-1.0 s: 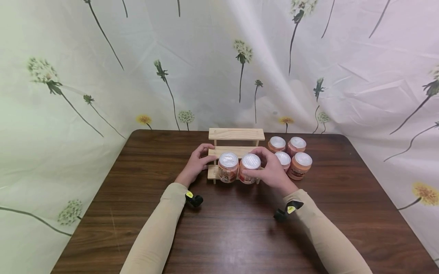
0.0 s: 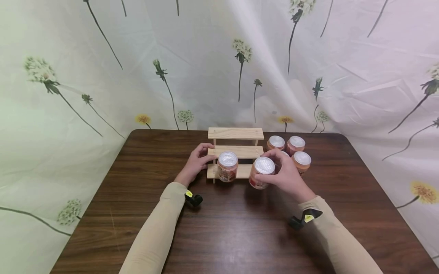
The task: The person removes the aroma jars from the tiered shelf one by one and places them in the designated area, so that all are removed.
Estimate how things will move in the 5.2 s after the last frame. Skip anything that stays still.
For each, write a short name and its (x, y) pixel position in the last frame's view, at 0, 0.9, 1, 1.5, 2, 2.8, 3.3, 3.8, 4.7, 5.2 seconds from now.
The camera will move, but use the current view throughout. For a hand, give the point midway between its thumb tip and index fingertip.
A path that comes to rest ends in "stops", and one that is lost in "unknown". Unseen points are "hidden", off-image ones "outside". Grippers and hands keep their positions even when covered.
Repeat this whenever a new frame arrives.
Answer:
orange aroma jar with white lid: (262, 173) (279, 187) (279, 189) (281, 189) (283, 188) (286, 186) stops
right hand: (250, 167) (267, 183) (268, 184) (270, 184) (273, 182) (277, 180) (277, 178) (268, 163) (221, 160) (216, 162)

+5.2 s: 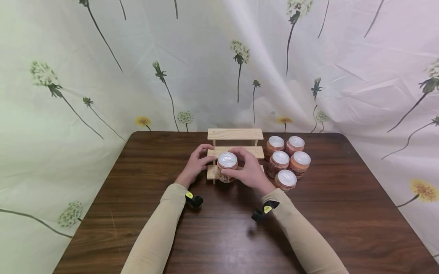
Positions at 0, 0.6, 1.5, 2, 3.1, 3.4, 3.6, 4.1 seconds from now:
patterned aroma jar with white lid: (227, 167) (228, 170) (246, 169) (271, 164) (313, 165) (315, 170) (315, 174) (309, 182)
right hand: (216, 162) (215, 163) (234, 161) (260, 155) (304, 157) (306, 162) (305, 166) (299, 175)

